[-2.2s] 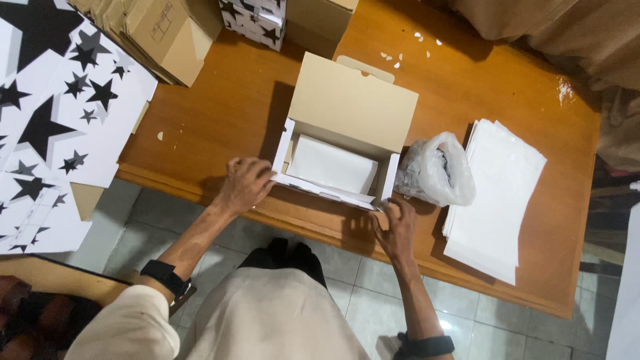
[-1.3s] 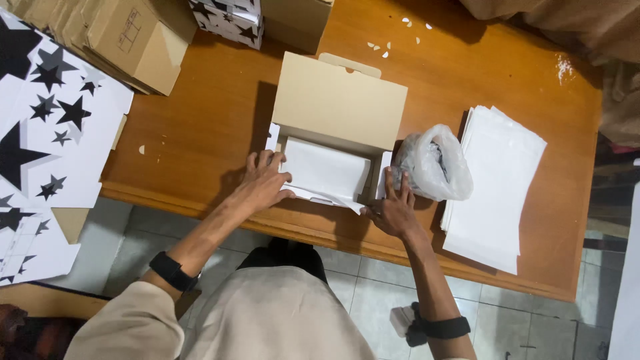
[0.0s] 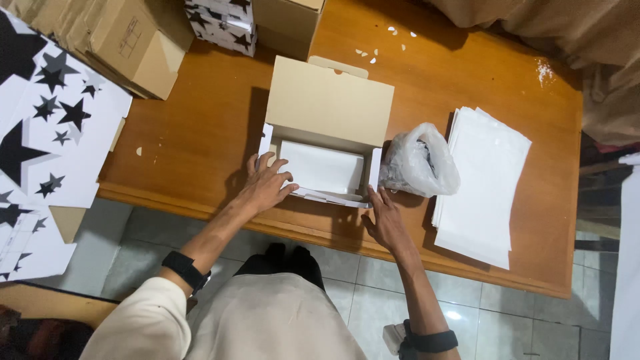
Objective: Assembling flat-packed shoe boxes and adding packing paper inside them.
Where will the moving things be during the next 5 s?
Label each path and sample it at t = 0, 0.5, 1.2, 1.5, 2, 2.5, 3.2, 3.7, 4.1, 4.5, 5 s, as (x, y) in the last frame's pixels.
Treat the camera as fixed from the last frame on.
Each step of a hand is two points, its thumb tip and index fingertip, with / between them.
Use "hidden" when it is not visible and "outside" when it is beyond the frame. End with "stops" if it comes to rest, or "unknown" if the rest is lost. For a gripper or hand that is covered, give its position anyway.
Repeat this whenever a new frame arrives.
white shoe box with black stars: (320, 165) (320, 165) (323, 166) (324, 165) (318, 162) (314, 157) (322, 161) (324, 151) (326, 154) (326, 146) (325, 148)
left hand: (296, 187)/(288, 183) (291, 184)/(289, 180) (292, 185)/(283, 147) (289, 181)/(260, 140) (265, 106)/(246, 86) (239, 98)/(257, 111) (292, 189)/(271, 151) (293, 182)/(272, 150) (302, 186)/(283, 145) (299, 179)/(288, 145) (295, 176)/(293, 149)
right hand: (364, 216)/(372, 186) (365, 214)/(371, 201) (368, 201)/(378, 192) (367, 198)/(383, 185) (388, 142)/(401, 123) (406, 150)/(396, 136) (349, 200)/(359, 187) (343, 199)/(358, 191) (327, 200)/(331, 186) (329, 196)/(329, 186) (332, 194)/(333, 179)

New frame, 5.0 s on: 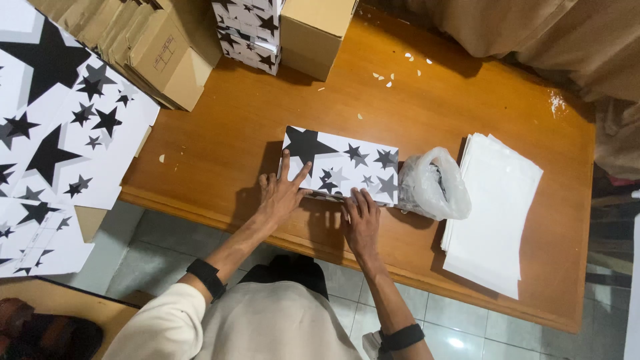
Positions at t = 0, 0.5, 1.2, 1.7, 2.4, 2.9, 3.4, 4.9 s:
left hand: (308, 191)/(308, 165) (317, 199)/(312, 165) (322, 203)/(306, 165) (331, 200)/(306, 166) (337, 202)/(319, 157) (339, 200)/(323, 160) (351, 200)/(352, 170) (325, 209)/(323, 169)
right hand: (344, 211)/(346, 197) (336, 213)/(344, 194) (357, 211)/(354, 199) (349, 212)/(352, 197) (372, 199)/(394, 184) (369, 200)/(400, 184) (371, 201)/(390, 189) (340, 206)/(348, 196)

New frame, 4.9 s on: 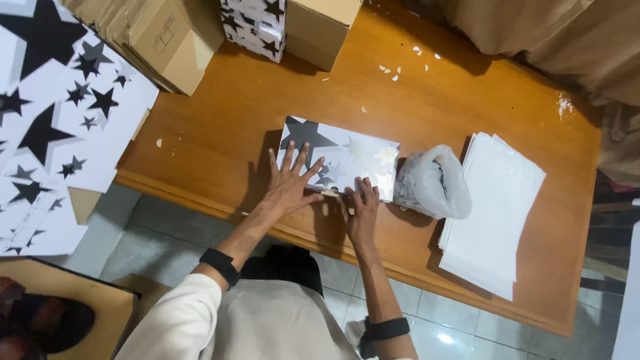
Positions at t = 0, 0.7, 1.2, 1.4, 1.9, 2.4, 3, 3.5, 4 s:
left hand: (323, 202)/(323, 162) (323, 188)/(325, 156) (322, 187)/(325, 159) (321, 185)/(326, 159) (323, 186)/(326, 158) (328, 190)/(330, 160) (323, 188)/(324, 157) (306, 179)/(301, 143) (309, 186)/(311, 145)

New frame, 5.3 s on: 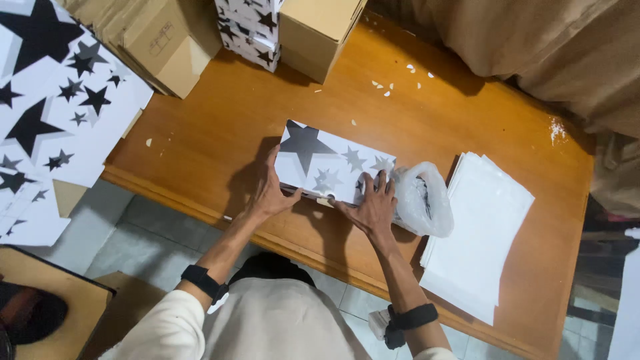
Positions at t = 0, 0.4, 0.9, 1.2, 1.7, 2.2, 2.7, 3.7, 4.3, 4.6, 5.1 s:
white shoe box with black stars: (334, 165) (332, 169) (333, 168) (332, 169) (337, 166) (329, 169) (329, 168) (330, 152) (340, 129) (354, 72) outside
left hand: (302, 192)/(274, 148) (304, 195)/(272, 152) (302, 197)/(284, 160) (303, 198)/(283, 161) (310, 200)/(295, 159) (313, 197)/(304, 165) (312, 199)/(304, 165) (280, 160)/(258, 138) (308, 187)/(293, 140) (308, 166)/(300, 96) outside
right hand: (333, 206)/(365, 177) (337, 204)/(362, 179) (335, 205)/(359, 184) (335, 204)/(346, 189) (334, 206)/(339, 192) (330, 210)/(326, 197) (329, 210)/(336, 191) (340, 175)/(376, 170) (331, 178)/(354, 155) (353, 160)/(388, 138) outside

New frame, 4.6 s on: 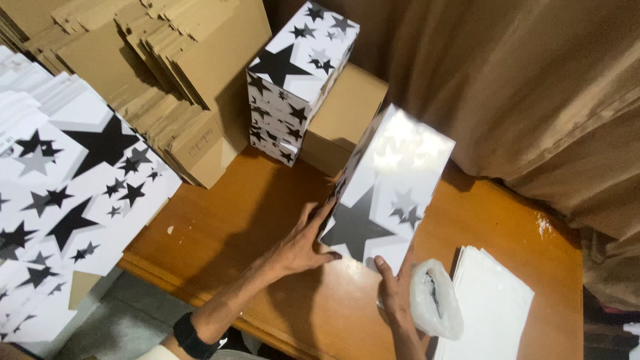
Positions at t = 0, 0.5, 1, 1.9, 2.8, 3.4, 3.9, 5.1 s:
white shoe box with black stars: (385, 190) (313, 43) (293, 13) (306, 8) stops
plain brown cardboard shoe box: (208, 148) (208, 148) (208, 148) (208, 148) (208, 148) (208, 148) (208, 148) (218, 133)
left hand: (337, 265)/(332, 201) (291, 103)/(274, 45) (274, 70)/(259, 27) (262, 124)/(253, 94) (146, 219)/(98, 204) (70, 223)/outside (141, 198)/(72, 206) (197, 195)/(173, 186)
right hand: (378, 258)/(408, 237) (323, 123)/(360, 89) (299, 86)/(337, 53) (287, 133)/(318, 108) (172, 212)/(172, 184) (89, 183)/(87, 130) (154, 169)/(153, 125) (192, 163)/(186, 154)

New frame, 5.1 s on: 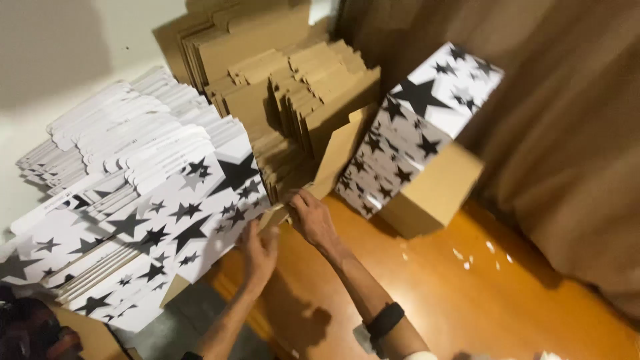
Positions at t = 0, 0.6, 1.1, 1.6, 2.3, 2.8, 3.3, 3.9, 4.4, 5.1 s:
plain brown cardboard shoe box: (315, 180) (308, 261) (364, 348) (391, 346) (394, 307) (398, 304) (393, 292) (396, 305) (382, 295) (384, 297)
left hand: (284, 234)/(263, 219) (226, 264)/(230, 258) (322, 337)/(315, 300) (372, 323)/(344, 266) (362, 265)/(357, 255) (379, 307)/(377, 251) (372, 295)/(366, 251) (336, 267)/(333, 246) (367, 313)/(375, 289) (351, 327)/(372, 307)
right hand: (291, 206)/(288, 197) (378, 271)/(381, 271) outside outside/(470, 359) (445, 333)/(470, 327) (438, 333)/(450, 324) (416, 328)/(453, 323) (431, 352)/(431, 334) outside/(460, 353) outside/(424, 326)

